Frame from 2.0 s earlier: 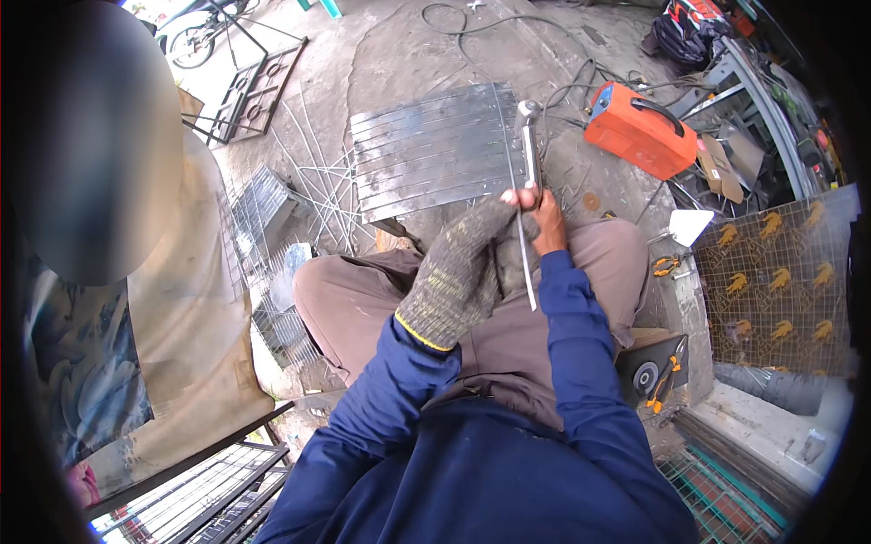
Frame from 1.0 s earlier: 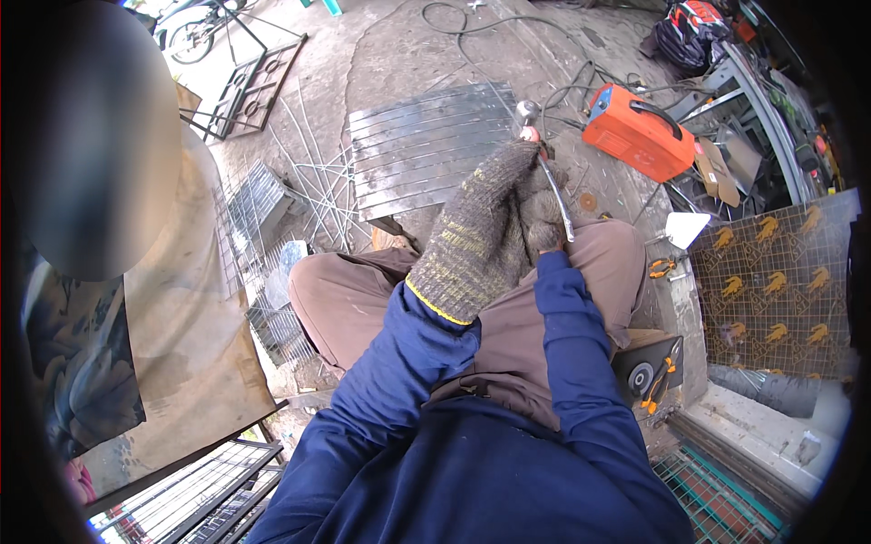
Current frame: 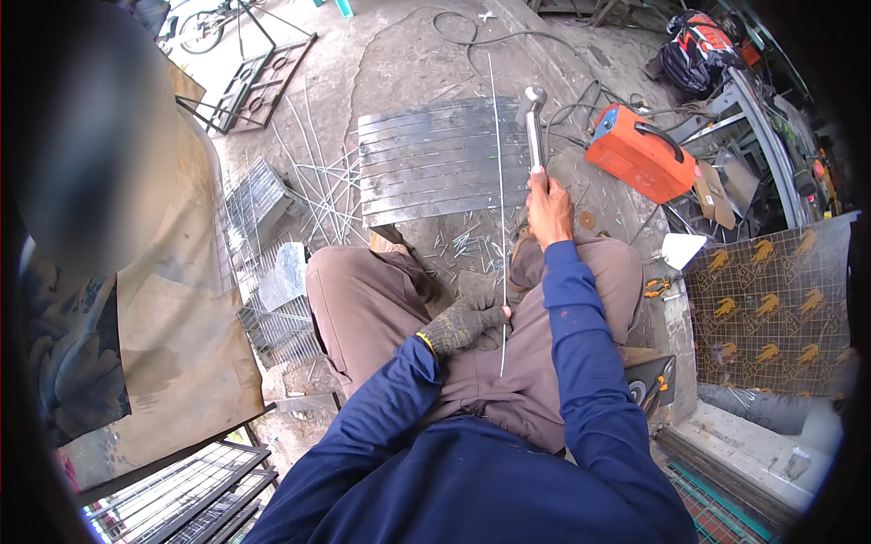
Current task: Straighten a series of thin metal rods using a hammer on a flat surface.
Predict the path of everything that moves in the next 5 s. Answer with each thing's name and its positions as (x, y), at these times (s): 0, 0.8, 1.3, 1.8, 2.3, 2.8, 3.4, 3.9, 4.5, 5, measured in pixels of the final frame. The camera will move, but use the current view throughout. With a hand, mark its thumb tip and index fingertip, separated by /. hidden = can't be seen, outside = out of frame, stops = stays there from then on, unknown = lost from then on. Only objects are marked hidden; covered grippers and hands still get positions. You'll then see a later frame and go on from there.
hammer with silver handle: (535, 141) (506, 126) (519, 144) (519, 169) (526, 189) (533, 181) (531, 175) (529, 170) (527, 193) (525, 188)
thin metal rod: (502, 211) (500, 219) (501, 215) (505, 214) (499, 216) (507, 154) (516, 154) (517, 160) (504, 215) (494, 196)
left hand: (508, 311)/(509, 319) (508, 326)/(510, 334) (507, 321)/(508, 327) (507, 320)/(510, 322) (505, 312)/(506, 317) (487, 168)/(512, 161) (512, 193)/(533, 176) (501, 195)/(531, 178) (501, 267)/(513, 270) (502, 287)/(508, 291)
right hand: (533, 170)/(530, 187) (514, 155)/(521, 175) (522, 178)/(530, 200) (522, 207)/(529, 227) (526, 225)/(529, 244) (528, 226)/(529, 239) unknown

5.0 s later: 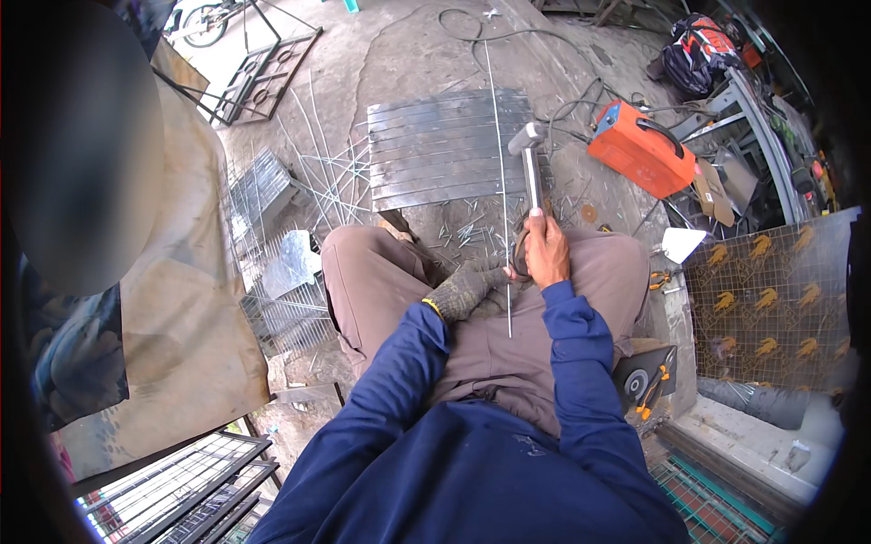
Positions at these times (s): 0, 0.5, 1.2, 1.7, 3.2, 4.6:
hammer with silver handle: (532, 177) (512, 150) (514, 131) (517, 143) (542, 150) (556, 134)
thin metal rod: (502, 184) (505, 181) (504, 184) (504, 190) (512, 192) (529, 131)
left hand: (509, 272)/(514, 277) (510, 273)/(514, 280) (513, 279)/(514, 291) (518, 284)/(513, 298) (528, 284)/(520, 303) (517, 150)/(544, 148)
right hand: (535, 211)/(529, 234) (516, 178)/(525, 198) (518, 160)/(525, 183) (521, 176)/(531, 201) (541, 184)/(539, 200) (549, 194)/(551, 214)

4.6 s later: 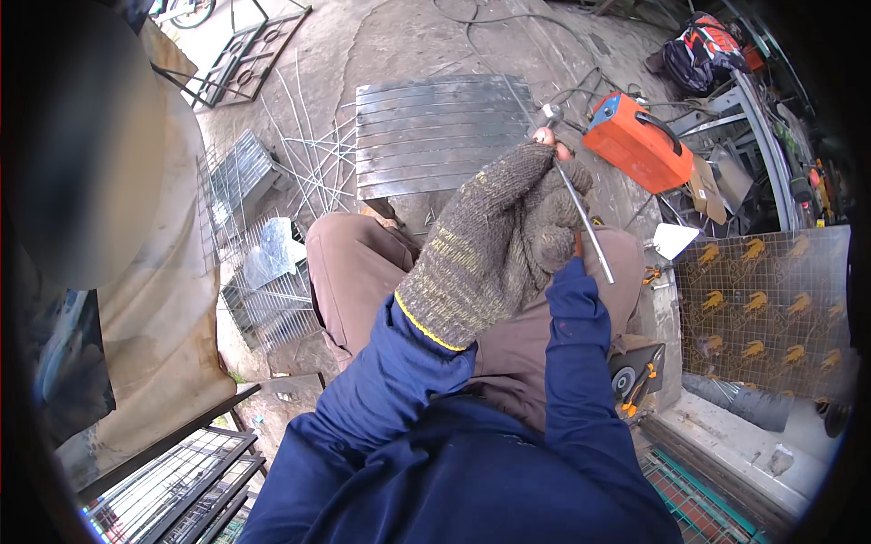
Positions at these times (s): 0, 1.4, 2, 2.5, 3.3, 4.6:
hammer with silver handle: (551, 125) (542, 159) (524, 169) (520, 157) (518, 146) (528, 118)
thin metal rod: (536, 129) (511, 188) (502, 175) (503, 173) (505, 176) (514, 178)
left hand: (521, 151)/(551, 149) (516, 269)/(518, 276) (506, 263)/(505, 272) (510, 268)/(512, 275) (516, 269)/(510, 283) (521, 275)/(515, 290)
right hand: (541, 187)/(542, 207) (538, 187)/(539, 207) (523, 213)/(525, 234) (519, 197)/(526, 220) (520, 183)/(527, 205) (527, 144)/(531, 167)

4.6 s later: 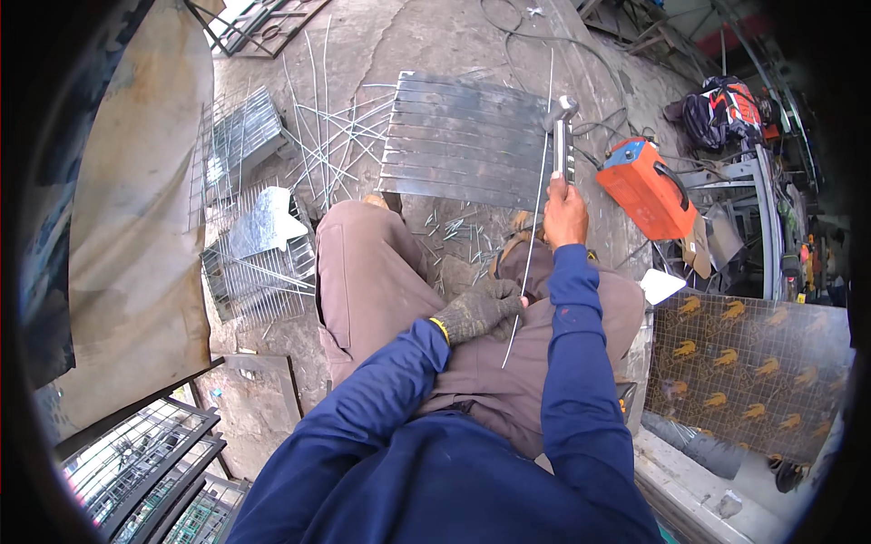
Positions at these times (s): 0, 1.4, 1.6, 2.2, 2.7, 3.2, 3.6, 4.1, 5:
hammer with silver handle: (561, 147) (560, 184) (557, 199) (551, 200) (544, 175) (545, 162) (552, 170) (561, 157) (555, 180)
thin metal rod: (538, 204) (612, 212) (571, 230) (518, 197) (518, 197) (520, 196) (529, 203) (612, 197) (552, 206)
left hand: (525, 300)/(516, 313) (592, 213)/(619, 234) (560, 251)/(572, 262) (502, 285)/(505, 290) (500, 287)/(502, 293) (507, 288)/(499, 303) (518, 287)/(515, 301) (587, 223)/(626, 212) (547, 227)/(554, 222)
right hand: (554, 173)/(550, 195) (549, 233)/(544, 249) (548, 232)/(543, 246) (545, 234)/(541, 255) (539, 214)/(540, 237) (541, 197)/(542, 219) (547, 198)/(543, 220) (544, 208)/(541, 225) (542, 209)/(541, 223)

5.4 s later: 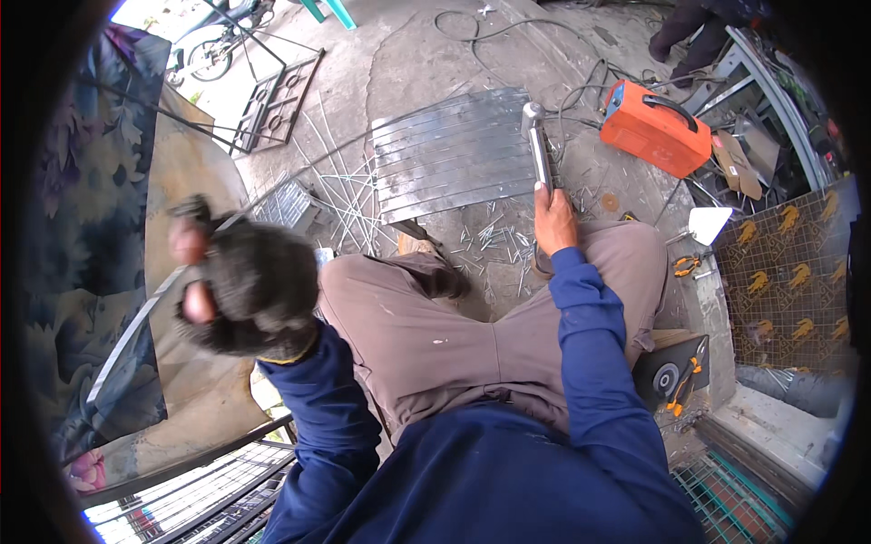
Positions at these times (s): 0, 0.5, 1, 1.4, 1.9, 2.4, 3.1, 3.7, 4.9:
thin metal rod: (279, 184) (281, 98) (228, 174) (442, 108) (487, 192) (500, 196) (506, 208) (525, 151) (518, 156)

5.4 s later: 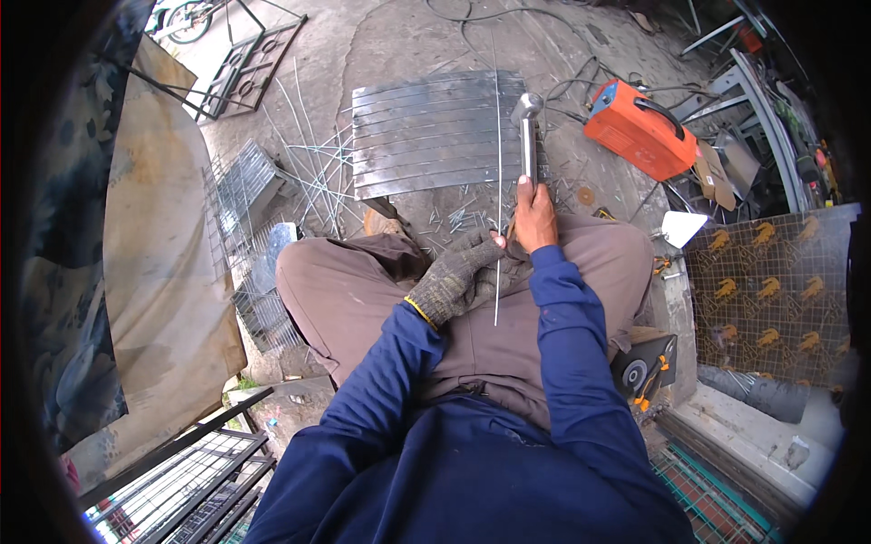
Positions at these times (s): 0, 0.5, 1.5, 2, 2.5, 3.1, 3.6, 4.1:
hammer with silver handle: (528, 148) (532, 147) (531, 149) (531, 148) (516, 153) (524, 131) (523, 109) (517, 84)
thin metal rod: (499, 177) (519, 160) (510, 176) (504, 168) (502, 169) (506, 176) (510, 185) (508, 207)
left hand: (503, 241)/(505, 240) (509, 186)/(534, 174) (513, 236)/(519, 237) (505, 255)/(508, 253) (506, 257)/(507, 256) (510, 270)/(509, 274) (512, 288)/(511, 292) (511, 306)/(509, 313)
right hand: (525, 179)/(528, 197) (526, 180)/(527, 196) (525, 180)/(529, 197) (527, 179)/(529, 202) (516, 191)/(525, 211) (527, 163)/(537, 186) (528, 135)/(537, 162) (519, 102)/(528, 130)

